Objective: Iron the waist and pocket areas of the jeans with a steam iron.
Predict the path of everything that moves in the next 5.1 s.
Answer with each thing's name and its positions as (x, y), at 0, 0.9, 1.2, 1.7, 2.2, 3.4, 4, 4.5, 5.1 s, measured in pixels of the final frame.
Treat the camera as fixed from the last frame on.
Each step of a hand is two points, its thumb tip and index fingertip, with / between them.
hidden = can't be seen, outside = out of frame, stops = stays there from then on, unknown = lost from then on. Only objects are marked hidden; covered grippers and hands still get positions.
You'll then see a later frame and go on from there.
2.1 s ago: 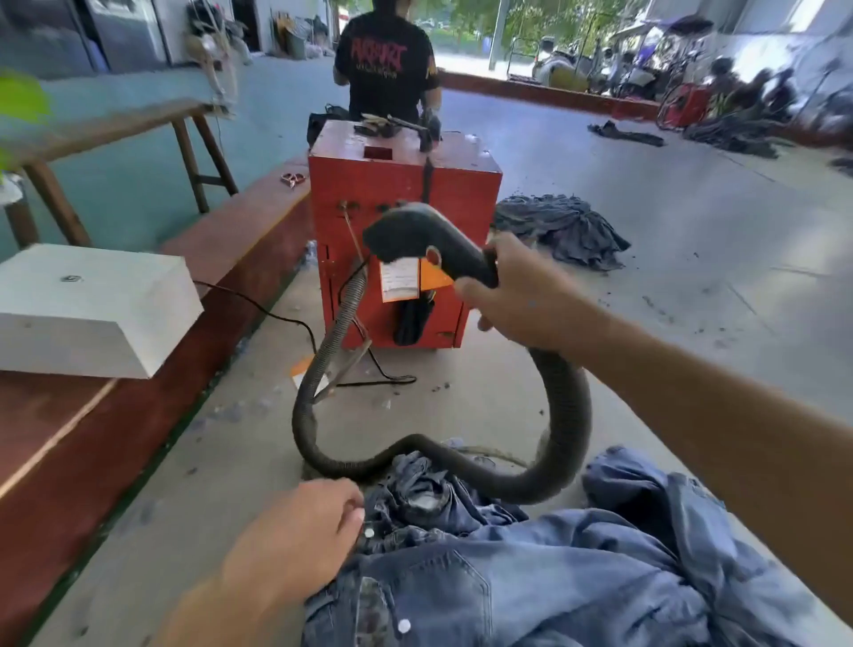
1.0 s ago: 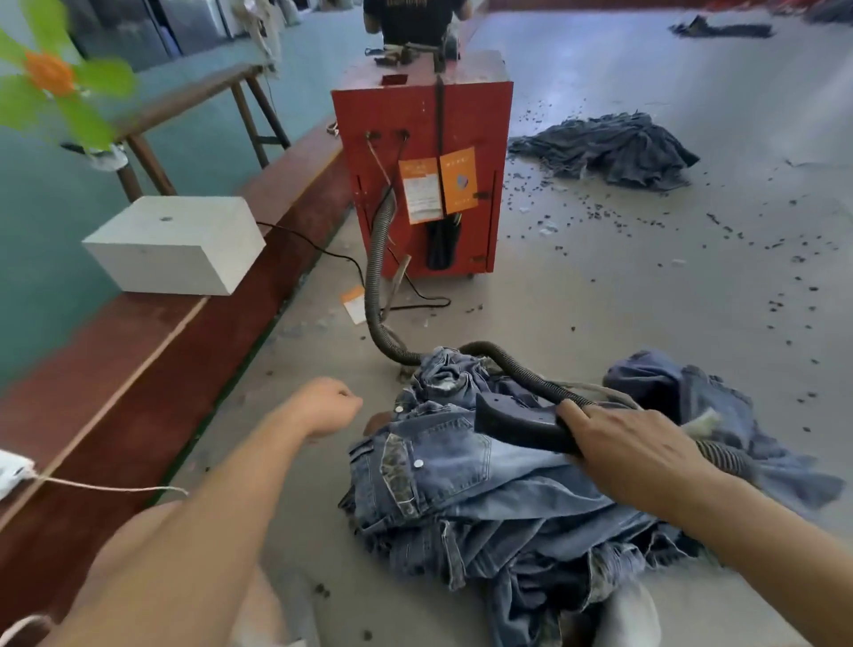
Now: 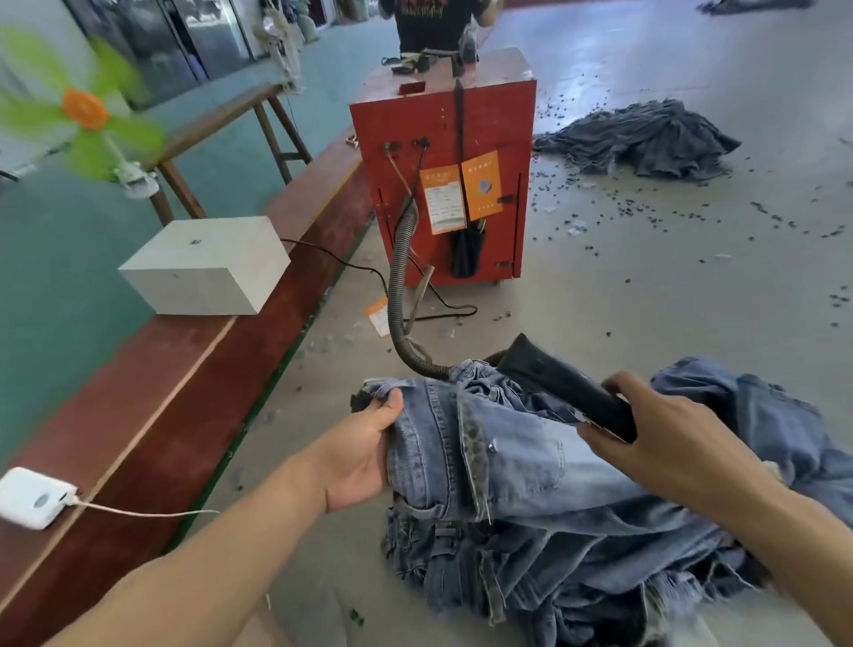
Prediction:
black handheld steam iron with hose: (570, 386) (554, 440) (542, 465) (525, 418) (537, 434) (535, 427) (552, 381) (562, 369) (538, 417)
blue jeans with camouflage pocket flaps: (520, 460) (520, 492) (506, 499) (522, 478) (522, 491) (532, 492) (532, 479) (531, 490) (513, 484)
left hand: (399, 393)/(428, 398) (448, 469)/(453, 453) (443, 427)/(461, 432) (452, 431)/(472, 429) (452, 431)/(472, 421) (450, 460)/(466, 433) (447, 478)/(465, 444) (460, 452)/(415, 462) (419, 440)/(407, 440)
right hand: (575, 425)/(607, 407) (564, 467)/(588, 442) (552, 487)/(589, 465) (527, 447)/(564, 444) (544, 462)/(568, 451) (544, 448)/(570, 438) (559, 406)/(578, 408) (564, 395)/(594, 401) (543, 435)/(578, 431)

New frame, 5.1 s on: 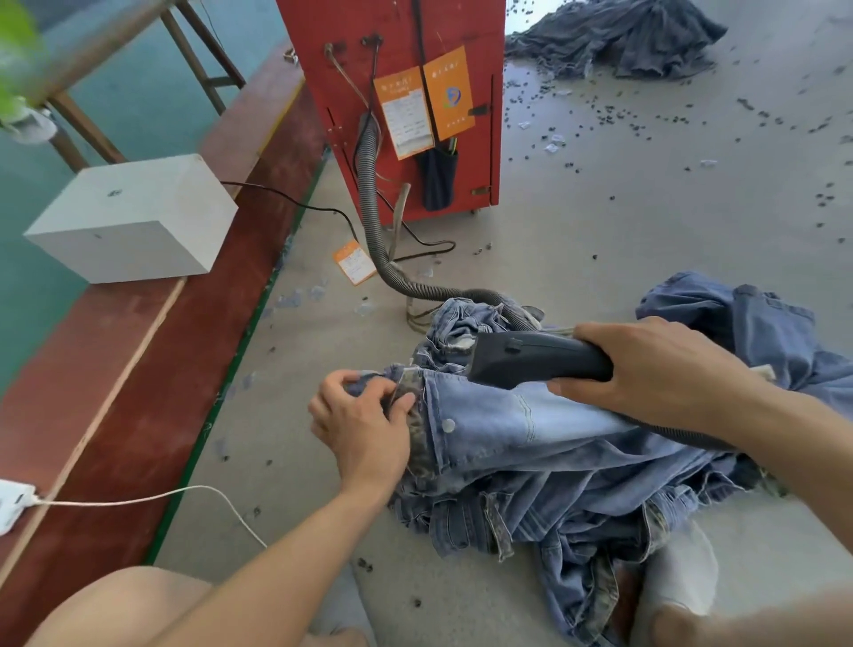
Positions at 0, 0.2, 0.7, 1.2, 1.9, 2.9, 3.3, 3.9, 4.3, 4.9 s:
black handheld steam iron with hose: (544, 359) (545, 363) (521, 365) (530, 312) (525, 327) (532, 400) (590, 302) (521, 311) (522, 300) (559, 389)
blue jeans with camouflage pocket flaps: (513, 427) (521, 431) (533, 436) (545, 425) (541, 426) (532, 454) (537, 414) (538, 432) (534, 429) (524, 444)
left hand: (408, 394)/(396, 397) (417, 380)/(422, 381) (432, 386)/(451, 372) (441, 385)/(465, 368) (430, 376)/(458, 365) (436, 370)/(467, 388) (436, 384)/(469, 379) (494, 397)/(479, 374) (505, 394)/(518, 396) (460, 378)/(476, 360)
right hand: (551, 379)/(589, 370) (552, 387)/(575, 374) (527, 385)/(550, 370) (528, 336)/(557, 338) (530, 350)/(558, 350) (538, 416)/(577, 399) (596, 327)/(627, 330) (530, 368)/(546, 349) (530, 357)/(542, 334) (580, 425)/(573, 391)

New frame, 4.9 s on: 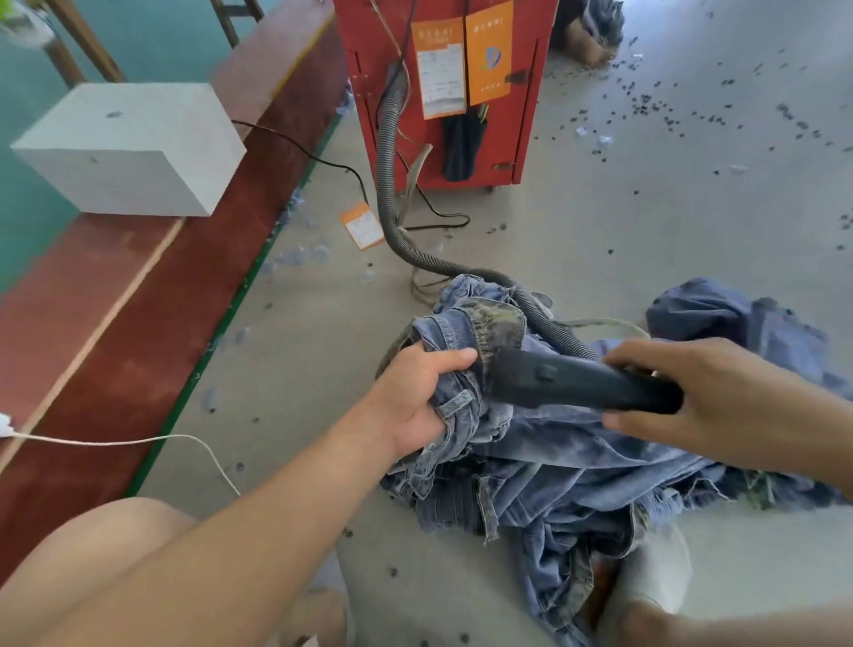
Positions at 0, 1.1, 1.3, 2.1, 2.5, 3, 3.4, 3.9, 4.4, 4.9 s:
black handheld steam iron with hose: (586, 383) (624, 310) (573, 323) (557, 316) (594, 314) (584, 290) (562, 347) (514, 330) (521, 297) (529, 357)
blue jeans with camouflage pocket flaps: (533, 434) (558, 408) (554, 427) (562, 435) (547, 424) (537, 413) (520, 414) (524, 410) (524, 390) (526, 417)
left hand: (474, 358)/(492, 341) (487, 396)/(500, 395) (493, 412)/(491, 422) (526, 428)/(551, 391) (410, 340)/(479, 355) (432, 317)/(449, 352) (385, 299)/(434, 306) (393, 289)/(437, 301) (405, 306)/(445, 318) (416, 328)/(443, 323)
right hand: (606, 423)/(601, 387) (624, 338)/(638, 343) (574, 348)/(589, 350) (542, 370)/(582, 358) (603, 356)/(605, 316) (586, 337)/(597, 314) (570, 388)/(567, 344) (531, 377)/(526, 338) (537, 343)/(534, 304) (548, 387)/(537, 358)

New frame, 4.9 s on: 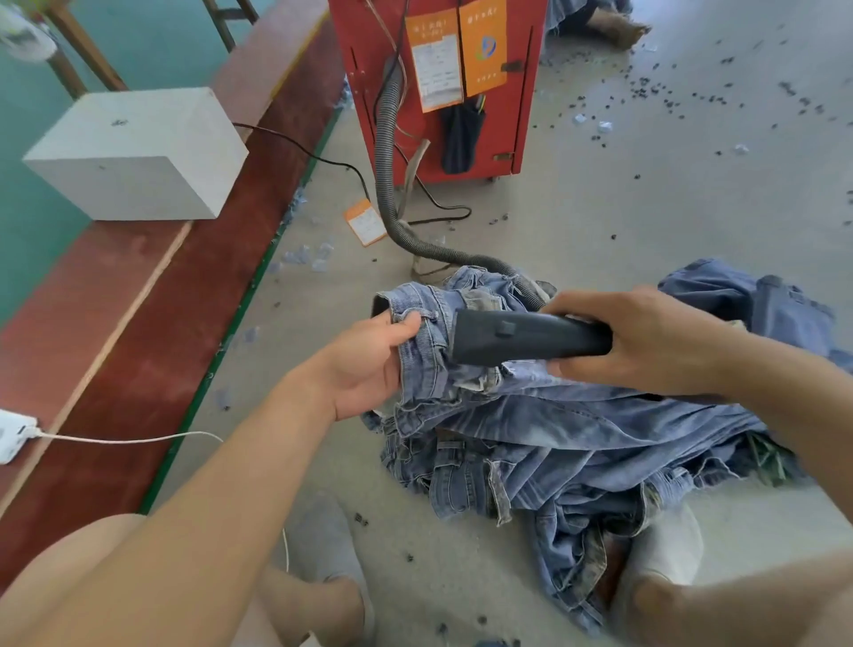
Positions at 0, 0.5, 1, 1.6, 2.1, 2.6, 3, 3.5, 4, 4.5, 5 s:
black handheld steam iron with hose: (533, 337) (540, 280) (590, 275) (604, 325) (602, 316) (594, 317) (569, 329) (566, 328) (558, 328) (579, 353) (526, 390)
blue jeans with camouflage pocket flaps: (533, 398) (539, 368) (545, 370) (537, 377) (539, 376) (539, 375) (534, 382) (541, 387) (530, 389) (534, 404) (532, 425)
left hand: (423, 316)/(449, 310) (419, 312)/(455, 316) (404, 313)/(440, 318) (403, 307)/(441, 312) (407, 306)/(440, 305) (410, 302)/(439, 298) (407, 302)/(439, 302) (403, 301)/(447, 314) (398, 300)/(440, 307) (423, 333)/(440, 341) (402, 301)/(454, 327)
right hand: (553, 366)/(541, 338) (560, 319)/(553, 290) (610, 304)/(602, 280) (635, 342)/(601, 317) (633, 338)/(596, 306) (633, 338)/(592, 307) (607, 345)/(566, 321) (606, 344)/(565, 322) (588, 355)/(552, 320) (615, 376)/(567, 340) (557, 398)/(519, 367)

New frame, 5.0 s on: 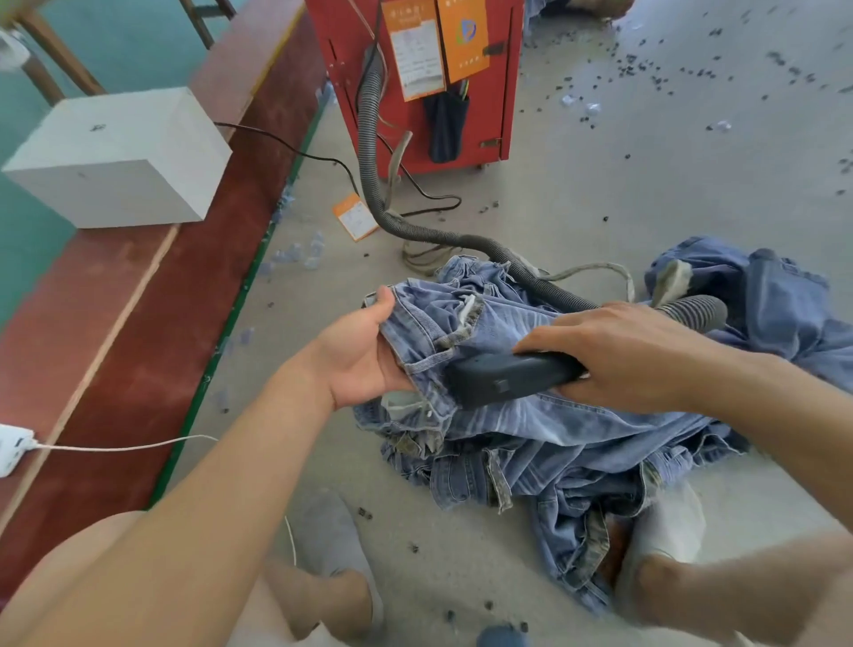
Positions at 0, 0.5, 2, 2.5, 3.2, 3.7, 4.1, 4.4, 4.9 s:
black handheld steam iron with hose: (517, 376) (503, 378) (535, 272) (555, 297) (533, 296) (508, 289) (523, 324) (512, 286) (513, 318)
blue jeans with camouflage pocket flaps: (526, 411) (533, 419) (536, 370) (534, 383) (541, 388) (540, 397) (550, 398) (548, 401) (556, 407)
left hand: (390, 293)/(444, 316) (399, 283)/(456, 308) (441, 307)/(467, 324) (425, 356)/(456, 345) (400, 307)/(453, 329) (436, 356)/(457, 324) (382, 279)/(465, 307) (362, 271)/(480, 309) (372, 277)/(489, 316)
right hand: (549, 382)/(509, 353) (537, 388)/(489, 351) (557, 312)/(535, 265) (578, 324)/(550, 294) (538, 313)/(552, 303) (506, 313)/(533, 301) (528, 346)/(542, 325) (516, 320)/(527, 292) (514, 344)/(525, 321)

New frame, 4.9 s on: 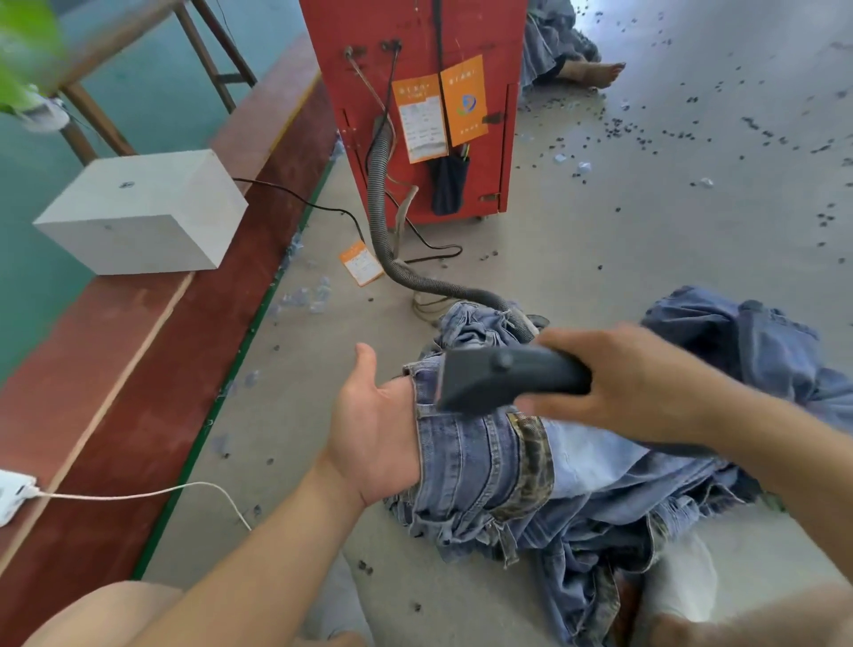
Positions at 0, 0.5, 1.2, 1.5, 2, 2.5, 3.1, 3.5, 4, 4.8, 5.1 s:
black handheld steam iron with hose: (517, 376) (573, 358) (529, 361) (553, 326) (543, 354) (540, 336) (573, 300) (564, 306) (532, 317) (515, 326) (498, 381)
blue jeans with camouflage pocket flaps: (560, 460) (546, 459) (531, 465) (530, 463) (536, 467) (536, 469) (518, 431) (523, 430) (513, 441) (530, 465) (522, 476)
left hand: (383, 332)/(492, 369) (443, 410)/(478, 405) (437, 446)/(462, 404) (426, 462)/(453, 410) (444, 461)/(504, 437) (450, 475)/(504, 450) (393, 399)/(446, 371) (415, 404)/(465, 373) (448, 434)/(478, 383) (469, 441)/(495, 381) (444, 458)/(468, 427)
right hand: (519, 402)/(528, 378) (575, 381)/(578, 372) (522, 372)/(549, 386) (545, 333)/(559, 351) (538, 364)/(571, 377) (533, 352)/(559, 355) (564, 310)/(579, 324) (554, 319)/(574, 329) (521, 343)/(547, 344) (512, 352)/(528, 350) (498, 406)/(507, 394)

